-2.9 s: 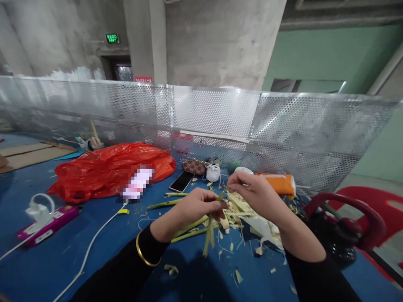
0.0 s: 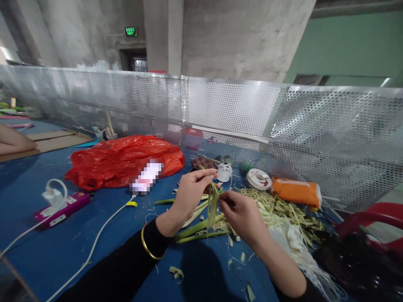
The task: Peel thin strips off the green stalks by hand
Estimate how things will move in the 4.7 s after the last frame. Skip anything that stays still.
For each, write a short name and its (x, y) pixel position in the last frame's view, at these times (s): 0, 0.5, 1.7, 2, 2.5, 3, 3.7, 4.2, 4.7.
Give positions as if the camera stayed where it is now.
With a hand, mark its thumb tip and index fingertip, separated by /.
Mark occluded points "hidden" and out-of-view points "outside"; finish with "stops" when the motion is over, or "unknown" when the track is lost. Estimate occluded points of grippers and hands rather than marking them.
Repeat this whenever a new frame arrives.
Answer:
thin pale green stalk strip: (214, 200) (214, 196) (213, 197) (216, 197) (222, 206) (231, 203) (220, 196) (211, 188) (209, 195)
left hand: (215, 177)/(217, 171) (215, 175)/(218, 174) (213, 179)/(215, 179) (214, 179)/(217, 181) (225, 188)/(227, 190) (233, 205)/(240, 205) (221, 188)/(226, 188) (213, 177)/(218, 177) (215, 182)/(221, 181)
right hand: (222, 201)/(219, 207) (226, 195)/(227, 198) (217, 207)/(221, 212) (226, 194)/(230, 200) (241, 181)/(240, 178) (241, 184)/(235, 188) (236, 185)/(239, 195) (225, 195)/(228, 206) (234, 205)/(232, 208)

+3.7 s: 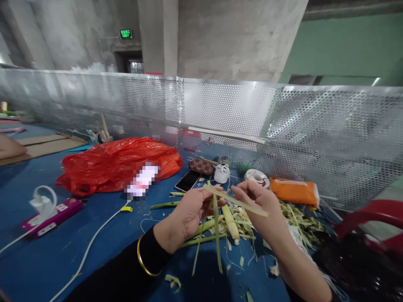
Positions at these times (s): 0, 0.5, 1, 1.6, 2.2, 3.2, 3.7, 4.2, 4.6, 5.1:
thin pale green stalk strip: (217, 199) (207, 191) (206, 199) (206, 210) (215, 218) (208, 195) (216, 199) (218, 211) (223, 205) (225, 196)
left hand: (217, 190)/(223, 190) (209, 180)/(215, 180) (212, 185)/(218, 183) (229, 203)/(237, 212) unknown
right hand: (232, 188)/(236, 198) (222, 198)/(226, 209) (232, 207)/(230, 211) (232, 188)/(220, 197) (220, 207)/(208, 210) (208, 215)/(199, 213) (223, 201)/(218, 202) (219, 206)/(209, 205) (225, 198)/(221, 200) (228, 191)/(225, 196)

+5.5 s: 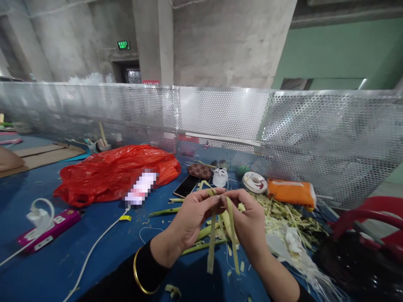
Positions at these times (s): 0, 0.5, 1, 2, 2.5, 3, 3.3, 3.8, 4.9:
thin pale green stalk strip: (220, 202) (213, 203) (207, 205) (208, 206) (221, 206) (222, 202) (224, 200) (217, 205) (215, 202)
left hand: (225, 198)/(226, 193) (217, 194)/(221, 188) (214, 194)/(217, 188) (214, 195)/(216, 192) (228, 213)/(230, 221) (228, 202)/(223, 208) (230, 207)/(224, 208) (216, 196)/(213, 194) (215, 197)/(207, 194)
right hand: (225, 197)/(223, 202) (226, 190)/(227, 202) (215, 200)/(212, 205) (216, 215)/(207, 216) (226, 204)/(221, 205) (226, 194)/(228, 203) (225, 195)/(227, 203) (223, 204)/(217, 199) (229, 202)/(232, 213)

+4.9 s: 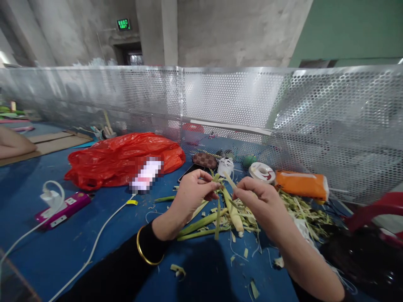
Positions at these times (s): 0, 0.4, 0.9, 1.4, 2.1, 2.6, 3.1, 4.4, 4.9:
thin pale green stalk strip: (220, 190) (221, 190) (227, 193) (235, 200) (241, 219) (231, 205) (231, 205) (209, 193) (219, 187)
left hand: (220, 185)/(212, 182) (220, 186)/(213, 184) (225, 199)/(222, 198) (230, 211)/(237, 211) (241, 229)/(243, 233) (237, 199)/(233, 200) (233, 194)/(229, 200) (220, 176)/(218, 175) (224, 182)/(221, 183)
right hand: (235, 190)/(238, 201) (232, 196)/(234, 207) (227, 189)/(229, 191) (239, 178)/(245, 190) (253, 167)/(251, 172) (235, 188)/(233, 193) (236, 182)/(234, 182) (212, 208)/(217, 223) (225, 189)/(223, 198)

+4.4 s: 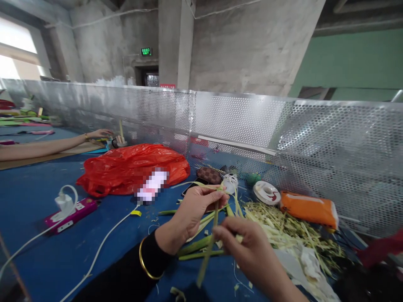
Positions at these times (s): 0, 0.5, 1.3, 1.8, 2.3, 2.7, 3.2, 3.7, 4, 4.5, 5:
thin pale green stalk strip: (217, 210) (227, 204) (235, 220) (239, 223) (237, 224) (232, 213) (234, 212) (229, 212) (232, 213) (231, 202) (224, 205)
left hand: (229, 193)/(227, 192) (233, 199)/(229, 200) (239, 235)/(242, 240) (247, 230)/(241, 241) (243, 238)/(242, 246) (235, 207)/(235, 217) (239, 211)/(233, 219) (236, 205)/(236, 215) (238, 209)/(235, 218) (231, 200)/(232, 203) (226, 201)/(225, 201)
right hand: (220, 225)/(225, 241) (233, 207)/(230, 216) (229, 212)/(226, 218) (234, 206)/(235, 212) (230, 205)/(231, 213) (237, 211)/(235, 213) (241, 206)/(240, 214) (241, 203)/(237, 208) (242, 203)/(238, 209) (240, 202)/(237, 207) (229, 207)/(230, 215)

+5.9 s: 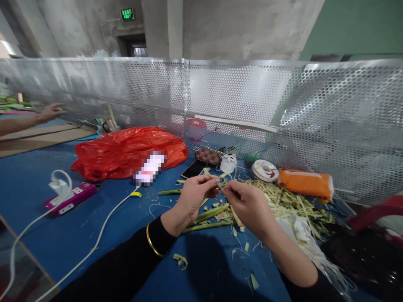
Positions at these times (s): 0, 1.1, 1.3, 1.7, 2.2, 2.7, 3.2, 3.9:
thin pale green stalk strip: (220, 185) (223, 188) (224, 188) (227, 190) (221, 192) (223, 192) (223, 193) (220, 193)
left hand: (222, 180)/(220, 181) (221, 184)/(225, 189) (225, 185)/(225, 190) (230, 189)/(226, 194) (234, 198)/(230, 200) (225, 186)/(227, 193) (229, 192)/(226, 194) (221, 183)/(224, 189)
right hand: (224, 189)/(227, 201) (233, 182)/(230, 187) (233, 182)/(230, 187) (232, 181)/(229, 186) (225, 188)/(224, 192) (231, 186)/(227, 189) (231, 185)/(229, 191) (238, 177)/(234, 179)

